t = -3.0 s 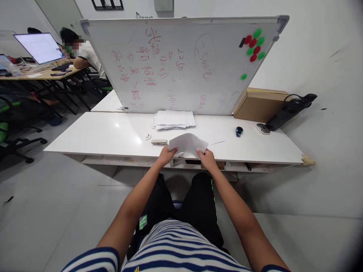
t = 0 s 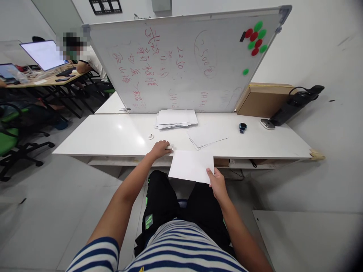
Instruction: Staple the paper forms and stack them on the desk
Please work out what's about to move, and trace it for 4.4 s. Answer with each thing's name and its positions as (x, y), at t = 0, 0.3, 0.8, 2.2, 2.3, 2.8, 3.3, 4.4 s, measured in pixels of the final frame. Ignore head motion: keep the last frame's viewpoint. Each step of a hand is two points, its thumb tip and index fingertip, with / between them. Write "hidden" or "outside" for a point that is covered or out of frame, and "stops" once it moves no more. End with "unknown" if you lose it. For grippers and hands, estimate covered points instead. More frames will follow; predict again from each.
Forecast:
beige stapler: (167, 147) (167, 144) (169, 141) stops
white paper form set: (192, 165) (190, 162) (188, 161) (188, 163) (188, 161) (188, 162) (188, 164) (208, 164)
left hand: (171, 151)/(169, 147) (172, 141)/(171, 140) (172, 138)/(171, 138) (173, 140)/(170, 134) (173, 140)/(171, 133) (174, 140)/(170, 134) (173, 139)/(171, 136) (173, 140)/(172, 138)
right hand: (207, 168)/(205, 167) (204, 164)/(203, 164) (202, 163)/(200, 164) (202, 165)/(201, 166) (202, 165)/(201, 166) (202, 165)/(200, 166) (202, 166)/(200, 167) (229, 170)/(227, 165)

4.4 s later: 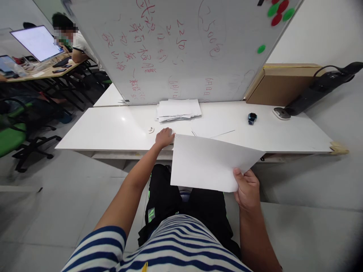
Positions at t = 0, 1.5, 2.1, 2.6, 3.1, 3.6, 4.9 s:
beige stapler: (172, 135) (163, 138) (162, 136) (161, 137) (162, 136) (162, 136) (158, 139)
white paper form set: (211, 162) (198, 133) (172, 106) (178, 108) stops
white paper form set: (213, 127) (213, 127) (213, 127) (213, 127) (213, 127) (210, 125) (213, 146)
left hand: (174, 134)/(173, 132) (168, 140)/(166, 135) (168, 140)/(166, 138) (167, 140)/(164, 139) (165, 139)/(163, 137) (165, 139)/(163, 136) (198, 139)/(202, 135)
right hand: (235, 169)/(232, 163) (212, 142)/(212, 141) (181, 100)/(185, 103) (196, 120)/(202, 112) (211, 133)/(221, 128) (216, 132)/(217, 128) (221, 172)/(226, 157)

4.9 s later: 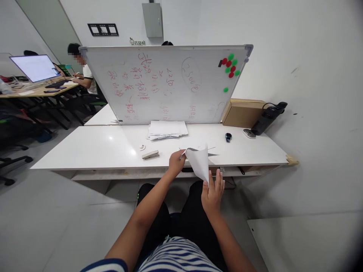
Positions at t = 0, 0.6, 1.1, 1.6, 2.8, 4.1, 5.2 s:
beige stapler: (150, 155) (150, 155) (150, 155) (150, 155) (150, 155) (150, 155) (161, 159)
white paper form set: (199, 161) (187, 176) (189, 176) (193, 186) (195, 180) (180, 152) (177, 173)
left hand: (186, 154)/(189, 151) (181, 167)/(188, 170) (162, 161)/(167, 161) (186, 184)/(187, 179) (189, 196)/(187, 180) (172, 154)/(171, 152) (161, 159)/(163, 158)
right hand: (206, 183)/(209, 169) (210, 177)/(210, 170) (208, 181)/(205, 179) (195, 183)/(201, 194) (197, 183)/(196, 179) (189, 154)/(189, 154) (192, 177)/(190, 174)

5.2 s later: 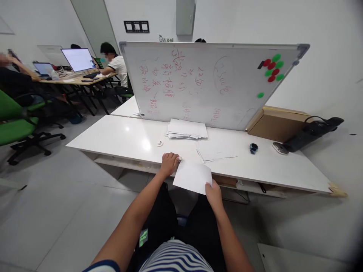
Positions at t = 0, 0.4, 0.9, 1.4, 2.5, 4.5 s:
white paper form set: (193, 176) (194, 177) (194, 178) (193, 178) (194, 177) (205, 179)
right hand: (209, 183)/(206, 179) (209, 184)/(207, 180) (208, 184)/(206, 180) (208, 184)/(206, 180) (210, 182)/(207, 178) (220, 185)/(221, 183)

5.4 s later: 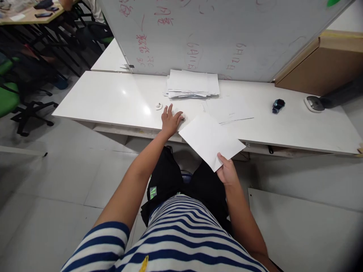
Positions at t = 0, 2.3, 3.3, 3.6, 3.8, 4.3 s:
white paper form set: (211, 140) (188, 82) stops
white paper form set: (231, 110) (231, 110) (231, 110) (231, 110) (226, 113) (225, 115)
right hand: (218, 152)/(217, 145) (213, 121)/(223, 113) (212, 122)/(214, 117) (213, 121)/(211, 119) (215, 122)/(212, 121) (222, 120)/(218, 118)

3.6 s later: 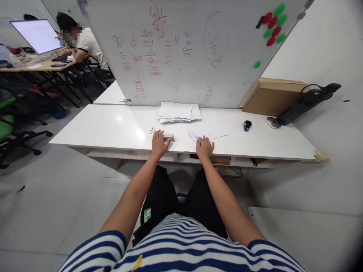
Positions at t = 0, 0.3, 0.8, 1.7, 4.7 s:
white paper form set: (208, 132) (207, 134) (207, 135) (188, 160) (185, 135)
left hand: (171, 139)/(164, 132) (171, 139)/(164, 131) (171, 140)/(163, 130) (178, 158)/(179, 157) (177, 136)/(175, 134)
right hand: (199, 140)/(198, 139) (201, 141)/(199, 140) (206, 139)/(203, 138) (201, 161)/(201, 159) (193, 140)/(195, 138)

